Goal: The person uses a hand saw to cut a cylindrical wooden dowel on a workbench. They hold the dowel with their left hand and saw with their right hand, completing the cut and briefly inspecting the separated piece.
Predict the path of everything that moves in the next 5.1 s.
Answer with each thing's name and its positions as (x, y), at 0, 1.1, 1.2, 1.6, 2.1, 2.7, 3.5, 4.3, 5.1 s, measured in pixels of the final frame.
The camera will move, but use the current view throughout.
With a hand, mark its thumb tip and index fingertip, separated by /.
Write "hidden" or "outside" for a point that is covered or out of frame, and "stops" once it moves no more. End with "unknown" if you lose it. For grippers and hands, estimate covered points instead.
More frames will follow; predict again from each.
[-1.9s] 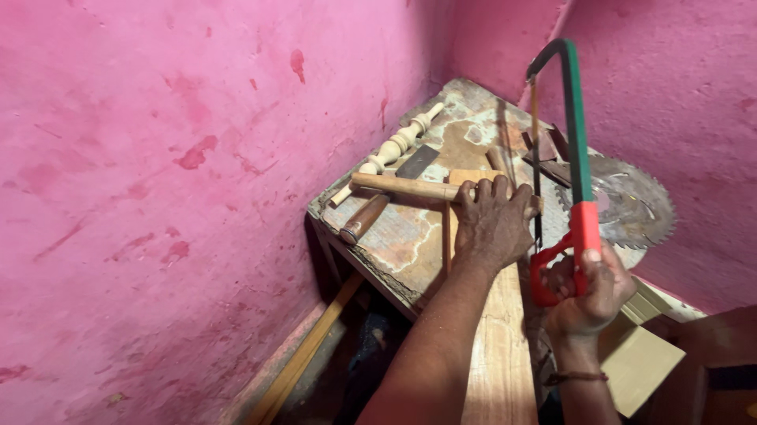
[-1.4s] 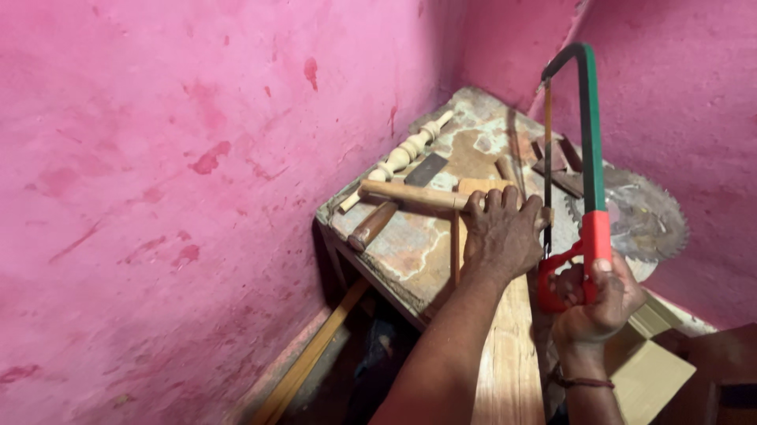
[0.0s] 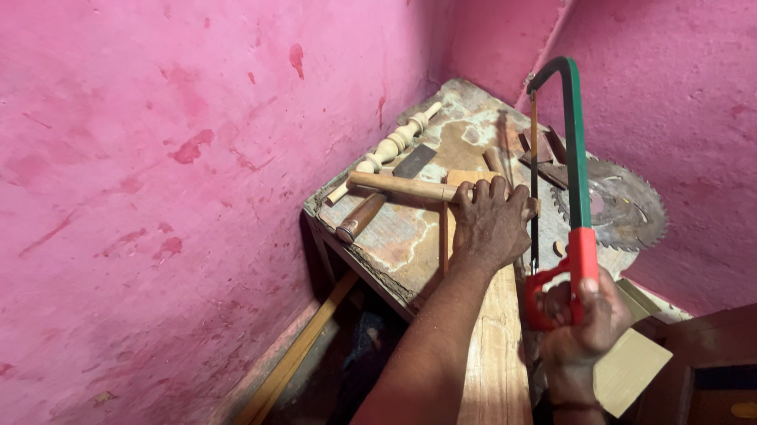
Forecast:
hacksaw with green frame and red handle: (577, 201) (578, 189) (579, 202) (580, 184) (580, 193) (578, 211) (584, 213) (576, 208) (575, 194)
right hand: (591, 281)/(567, 265) (595, 265)/(569, 258) (595, 278)/(570, 263) (591, 254)/(571, 241) (595, 272)/(570, 264) (598, 291)/(573, 273) (604, 288)/(579, 266) (600, 281)/(572, 270) (593, 266)/(569, 258)

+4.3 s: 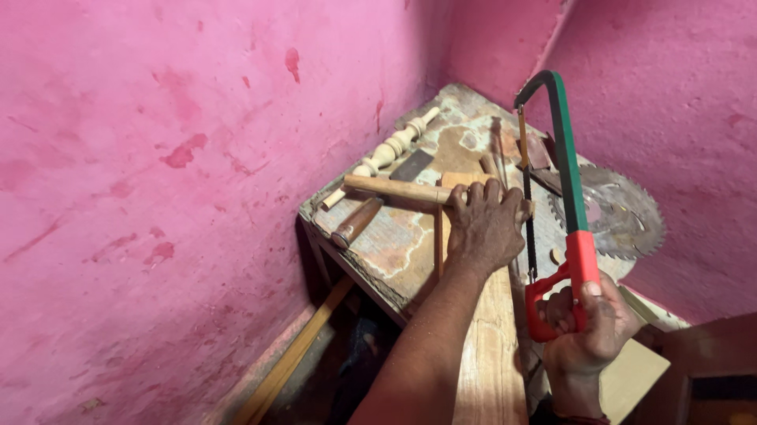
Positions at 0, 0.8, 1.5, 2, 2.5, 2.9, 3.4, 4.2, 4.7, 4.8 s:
hacksaw with green frame and red handle: (574, 210) (573, 196) (574, 209) (570, 193) (578, 189) (577, 212) (575, 216) (573, 189) (574, 210) (575, 194)
right hand: (597, 282)/(570, 272) (590, 268)/(567, 259) (595, 285)/(571, 261) (587, 265)/(565, 257) (592, 261)/(572, 246) (596, 293)/(574, 271) (596, 298)/(573, 270) (594, 258)/(569, 252) (595, 291)/(570, 268) (598, 267)/(572, 254)

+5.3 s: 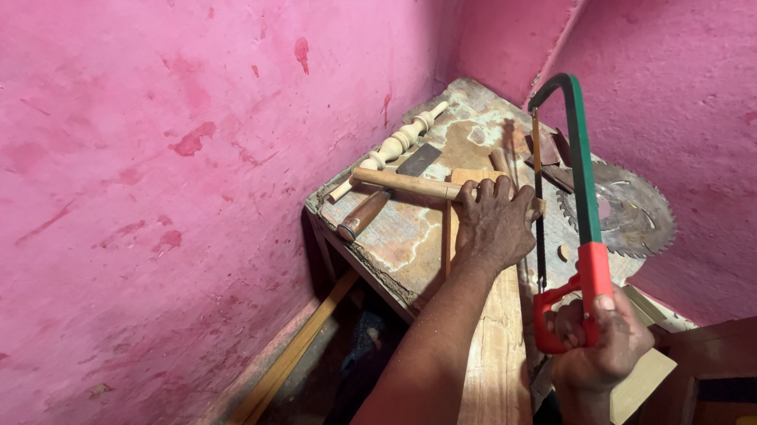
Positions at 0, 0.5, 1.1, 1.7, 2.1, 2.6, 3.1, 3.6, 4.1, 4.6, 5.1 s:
hacksaw with green frame and red handle: (587, 218) (586, 210) (581, 210) (588, 217) (592, 184) (666, 205) (680, 237) (628, 228) (625, 233) (625, 237) (623, 223)
right hand: (607, 302)/(582, 282) (601, 294)/(575, 275) (601, 290)/(574, 274) (607, 293)/(581, 279) (604, 257)/(584, 253) (677, 318)/(634, 307) (708, 332)/(669, 298) (667, 306)/(634, 272) (655, 305)/(638, 297) (633, 308)/(626, 309) (639, 271)/(657, 259)

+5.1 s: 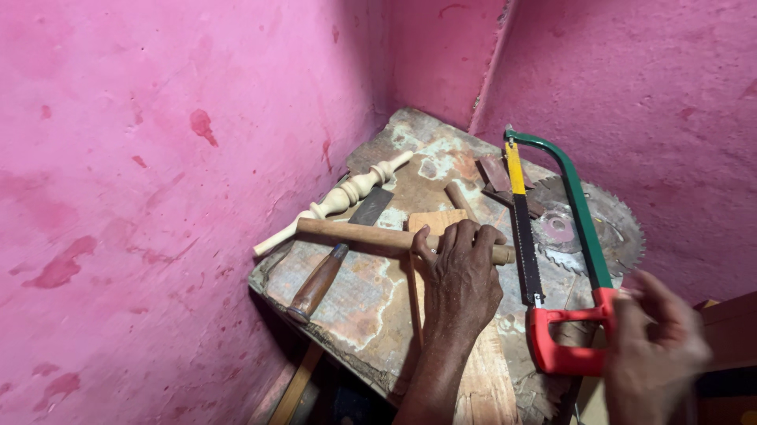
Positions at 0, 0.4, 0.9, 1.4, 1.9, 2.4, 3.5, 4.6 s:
long plain wooden dowel: (406, 241) (407, 243) (412, 242) (442, 233) (405, 274) (401, 238) (409, 254) (428, 265)
left hand: (489, 270)/(499, 238) (491, 270)/(496, 238) (502, 269)/(511, 240) (558, 255)/(551, 230) (505, 253)/(485, 226) (476, 230)/(465, 228) (503, 250)/(494, 234) (516, 261)/(499, 232)
right hand: (622, 299)/(637, 281) (516, 270)/(516, 243) (511, 258)/(502, 240) (564, 239)/(550, 239) (550, 229)/(527, 242) (559, 236)/(519, 242) (559, 245)/(526, 238) (570, 243)/(540, 219)

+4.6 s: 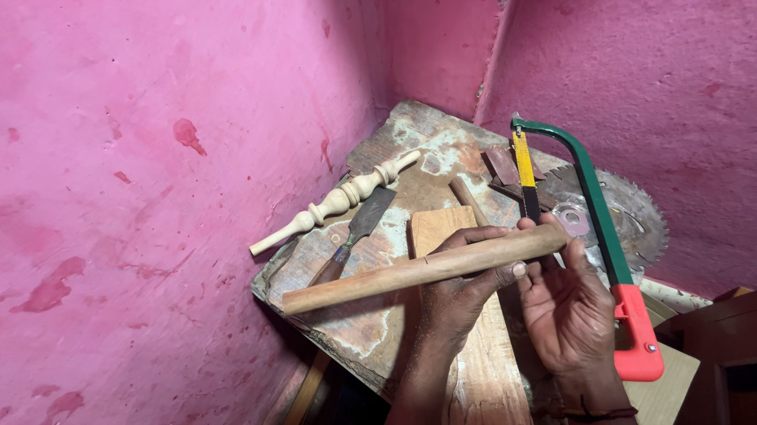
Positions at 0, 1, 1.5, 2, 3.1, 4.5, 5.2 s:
long plain wooden dowel: (428, 269) (435, 269) (435, 255) (424, 239) (420, 254) (420, 240) (416, 240)
left hand: (520, 266)/(503, 234) (518, 264)/(501, 239) (510, 262)/(488, 233) (491, 246)/(474, 225) (495, 267)/(473, 243) (477, 242)/(467, 228) (468, 238)/(457, 224)
right hand: (581, 245)/(548, 217) (584, 248)/(549, 223) (593, 245)/(546, 229) (573, 250)/(542, 233) (591, 243)/(537, 229) (591, 246)/(565, 241) (579, 251)/(575, 254)

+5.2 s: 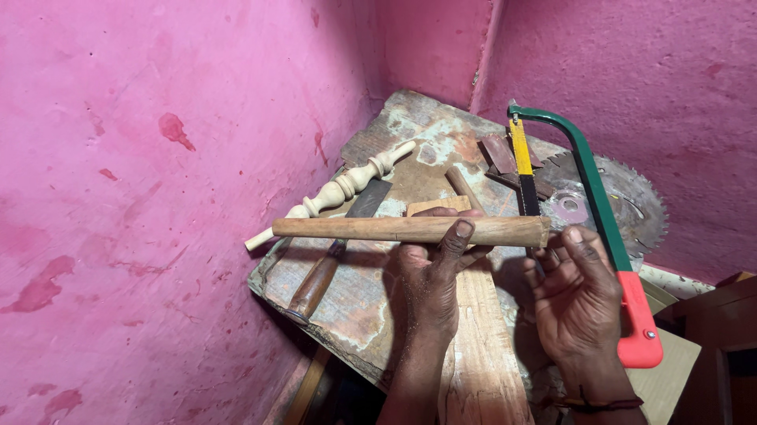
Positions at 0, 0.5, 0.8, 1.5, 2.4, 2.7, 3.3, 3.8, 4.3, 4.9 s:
long plain wooden dowel: (412, 230) (409, 233) (408, 238) (415, 254) (410, 229) (411, 237) (405, 236) (404, 236) (414, 229) (452, 195)
left hand: (463, 227)/(453, 213) (471, 231)/(452, 213) (481, 238)/(455, 213) (486, 238)/(457, 218) (488, 234)/(462, 209) (496, 240)/(474, 217) (492, 237)/(462, 219) (475, 225)/(457, 220) (475, 221)/(460, 227) (368, 217)/(405, 221)
right hand: (577, 237)/(573, 240) (556, 239)/(549, 220) (575, 230)/(538, 219) (550, 242)/(537, 205) (559, 238)/(555, 219) (560, 240)/(558, 221) (553, 240)/(555, 218) (559, 246)/(550, 218) (555, 230)/(538, 206) (587, 222)/(575, 205)

